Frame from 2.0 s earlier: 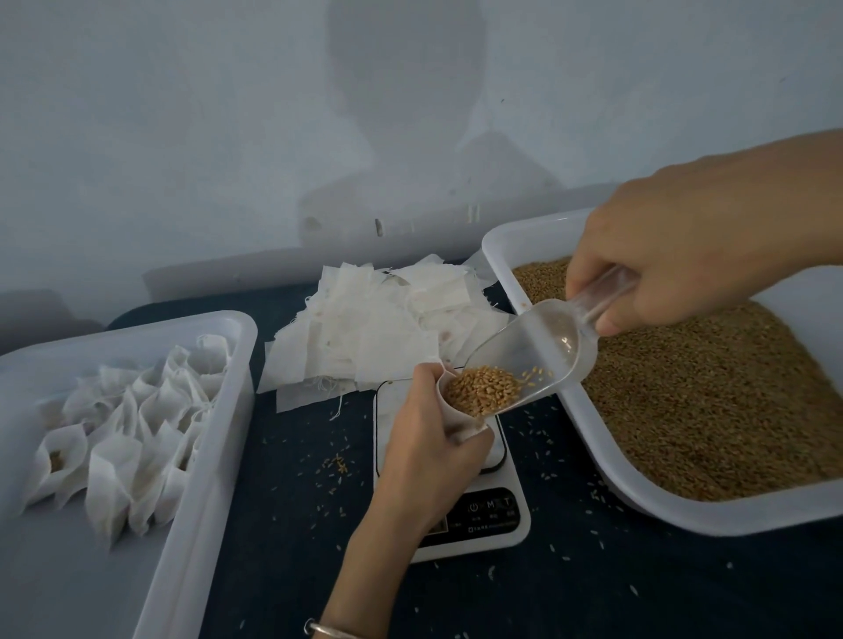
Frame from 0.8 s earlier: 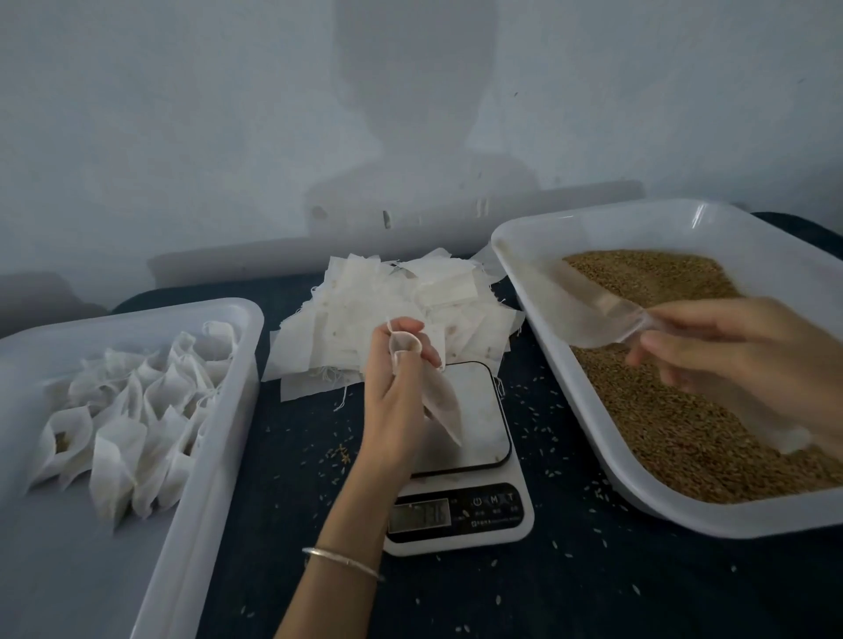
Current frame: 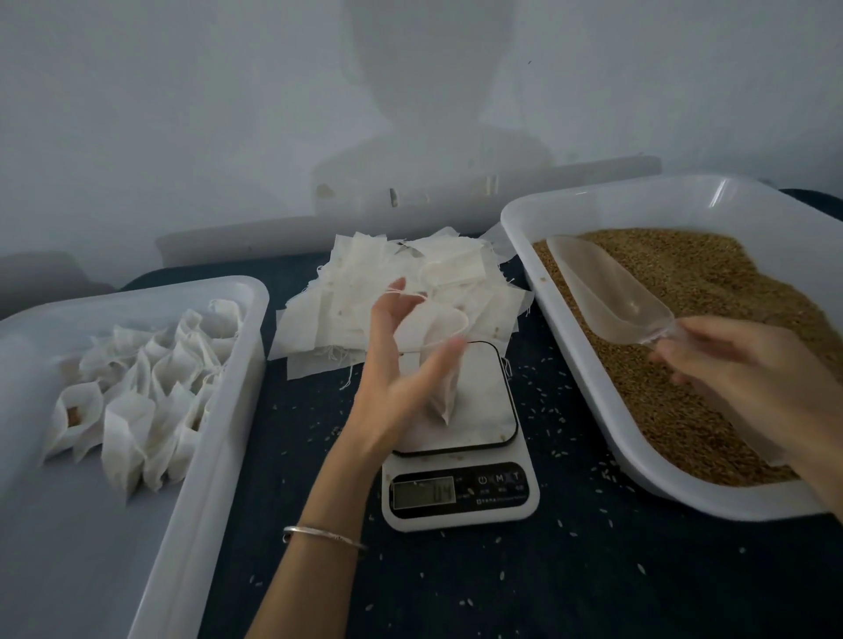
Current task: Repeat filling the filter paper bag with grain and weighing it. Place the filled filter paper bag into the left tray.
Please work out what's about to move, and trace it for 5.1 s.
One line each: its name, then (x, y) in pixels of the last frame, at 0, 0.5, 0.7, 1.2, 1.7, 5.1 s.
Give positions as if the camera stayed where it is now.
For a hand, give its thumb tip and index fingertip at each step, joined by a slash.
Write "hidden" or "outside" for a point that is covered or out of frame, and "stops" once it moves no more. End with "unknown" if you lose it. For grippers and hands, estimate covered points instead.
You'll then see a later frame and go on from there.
clear plastic scoop: (630, 306) (627, 311) (627, 311) (627, 314) (622, 320) (622, 364)
white filter paper bag: (439, 362) (91, 467) stops
left hand: (456, 333)/(417, 282) (261, 352)/(292, 346) (260, 347)/(292, 346) (281, 353)/(298, 356) (291, 357)/(304, 357) (354, 321)/(351, 308)

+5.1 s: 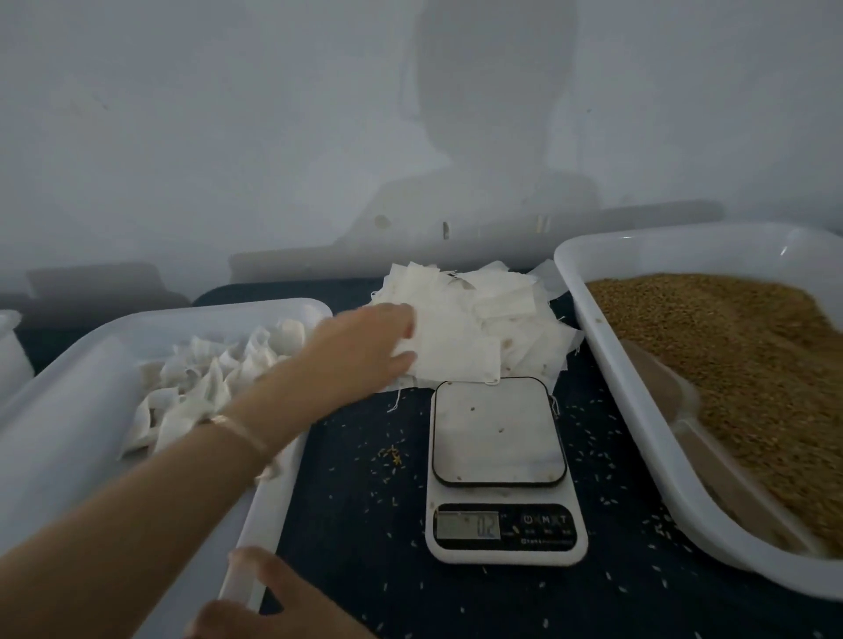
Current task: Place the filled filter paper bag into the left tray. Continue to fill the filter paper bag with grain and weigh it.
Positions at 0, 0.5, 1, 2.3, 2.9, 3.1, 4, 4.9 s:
white filter paper bag: hidden hidden (444, 235) (543, 467) (517, 478) (517, 450) (536, 475) (603, 472)
left hand: (410, 347)/(409, 334) (437, 347)/(434, 344) (440, 230)/(427, 263) (547, 469)/(567, 503) (444, 446)/(430, 436) (574, 481)/(558, 492) (527, 468)/(505, 512) (655, 507)/(644, 441)

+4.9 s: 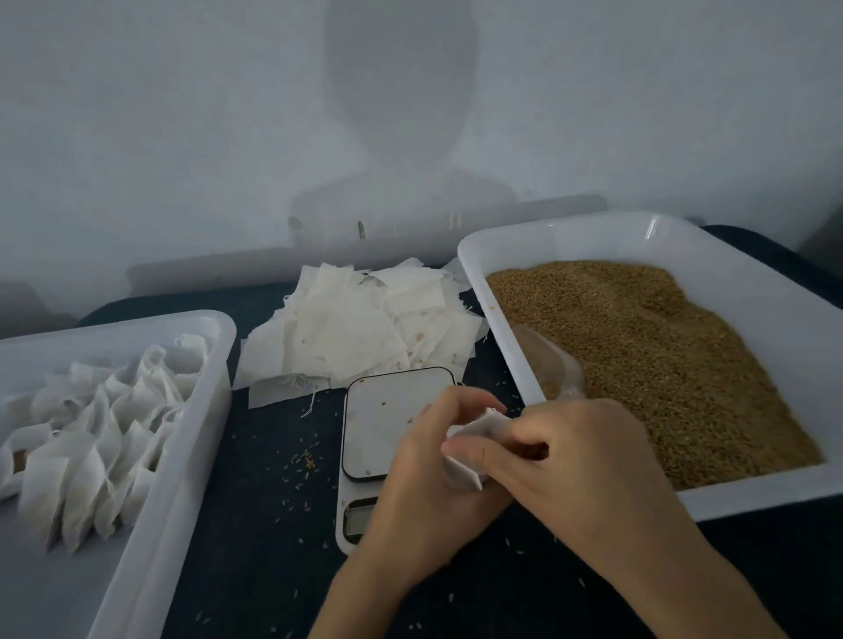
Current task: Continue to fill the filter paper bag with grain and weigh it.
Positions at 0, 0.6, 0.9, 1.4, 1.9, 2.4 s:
clear plastic scoop: (556, 372) (570, 360) (674, 327) (596, 341) (608, 316) (541, 365)
white filter paper bag: (474, 445) (428, 447) (417, 444) (428, 446) (426, 415) (418, 406)
left hand: (521, 471)/(513, 413) (467, 445)/(449, 382) (470, 458)/(457, 397) (488, 467)/(477, 431) (462, 425)/(455, 400) (431, 414)/(421, 380)
right hand: (447, 456)/(508, 501) (596, 398)/(608, 401) (691, 327)/(726, 342) (617, 365)/(622, 376) (626, 363)/(626, 361) (612, 383)/(548, 337)

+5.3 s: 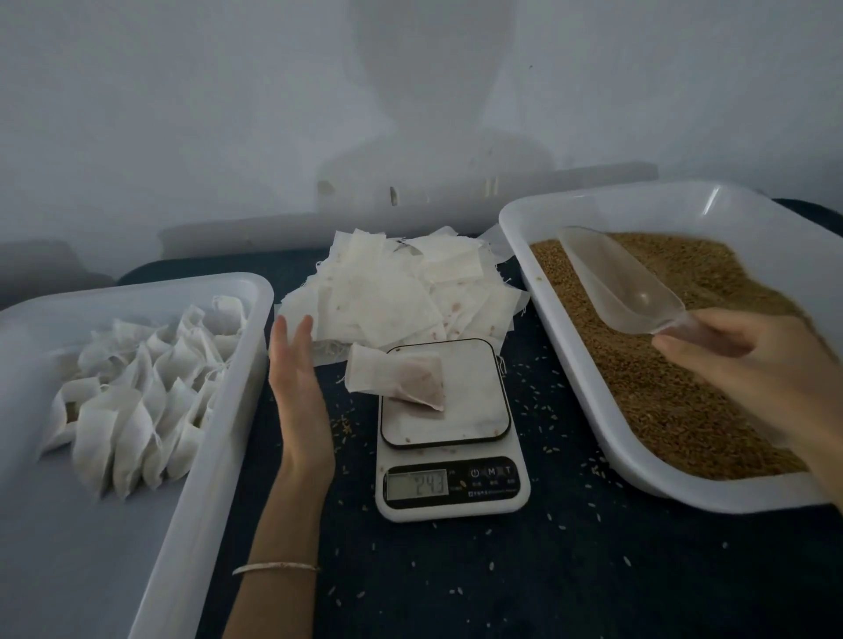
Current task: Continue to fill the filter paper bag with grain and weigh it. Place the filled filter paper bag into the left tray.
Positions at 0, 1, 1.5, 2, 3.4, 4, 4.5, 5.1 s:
clear plastic scoop: (639, 298) (622, 333) (614, 341) stops
white filter paper bag: (398, 377) (397, 380) (103, 360) (66, 461) (54, 442) stops
white filter paper bag: hidden hidden hidden hidden (484, 346) (470, 430) (469, 476) (484, 467)
left hand: (296, 328)/(299, 315) (380, 365)/(379, 387) (63, 303)/(95, 325) (105, 406)/(112, 425) (486, 322)/(485, 355) (489, 418)/(464, 431) (391, 463)/(482, 445) (517, 503)/(516, 438)
right hand: (644, 341)/(652, 323) (636, 374)/(647, 330) (579, 311)/(578, 280) (449, 313)/(440, 293) (512, 296)/(491, 286) (487, 415)/(471, 401) (464, 499)/(459, 486) (573, 397)/(556, 401)

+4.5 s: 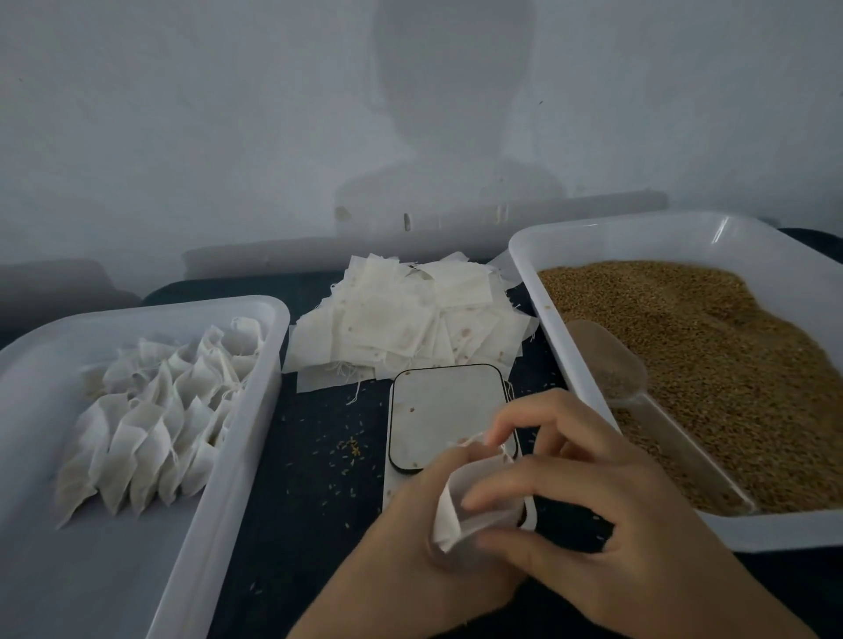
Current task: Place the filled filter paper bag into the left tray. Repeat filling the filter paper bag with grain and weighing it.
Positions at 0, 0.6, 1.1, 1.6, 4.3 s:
clear plastic scoop: (622, 378) (622, 378) (687, 330) (652, 292) hidden
white filter paper bag: (474, 503) (488, 495) (590, 491) (607, 500) hidden
left hand: (399, 487)/(488, 472) (522, 533)/(521, 466) (629, 524)/(642, 450) (631, 525)/(645, 455) unknown
right hand: (468, 528)/(463, 514) (572, 430)/(559, 433) (711, 342)/(721, 357) (677, 304)/(667, 306) unknown

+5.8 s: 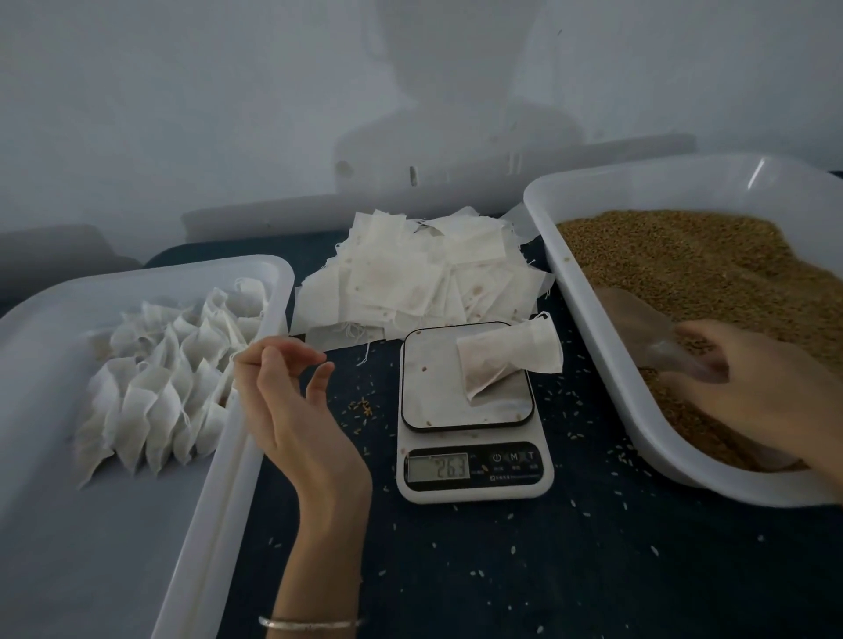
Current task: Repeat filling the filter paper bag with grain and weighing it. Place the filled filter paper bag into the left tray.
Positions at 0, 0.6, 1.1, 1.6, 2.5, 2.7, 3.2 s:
white filter paper bag: (507, 356) (507, 356) (527, 327) (366, 369) (49, 450) stops
left hand: (279, 355)/(300, 354) (379, 331)/(386, 330) (525, 319)/(516, 320) unknown

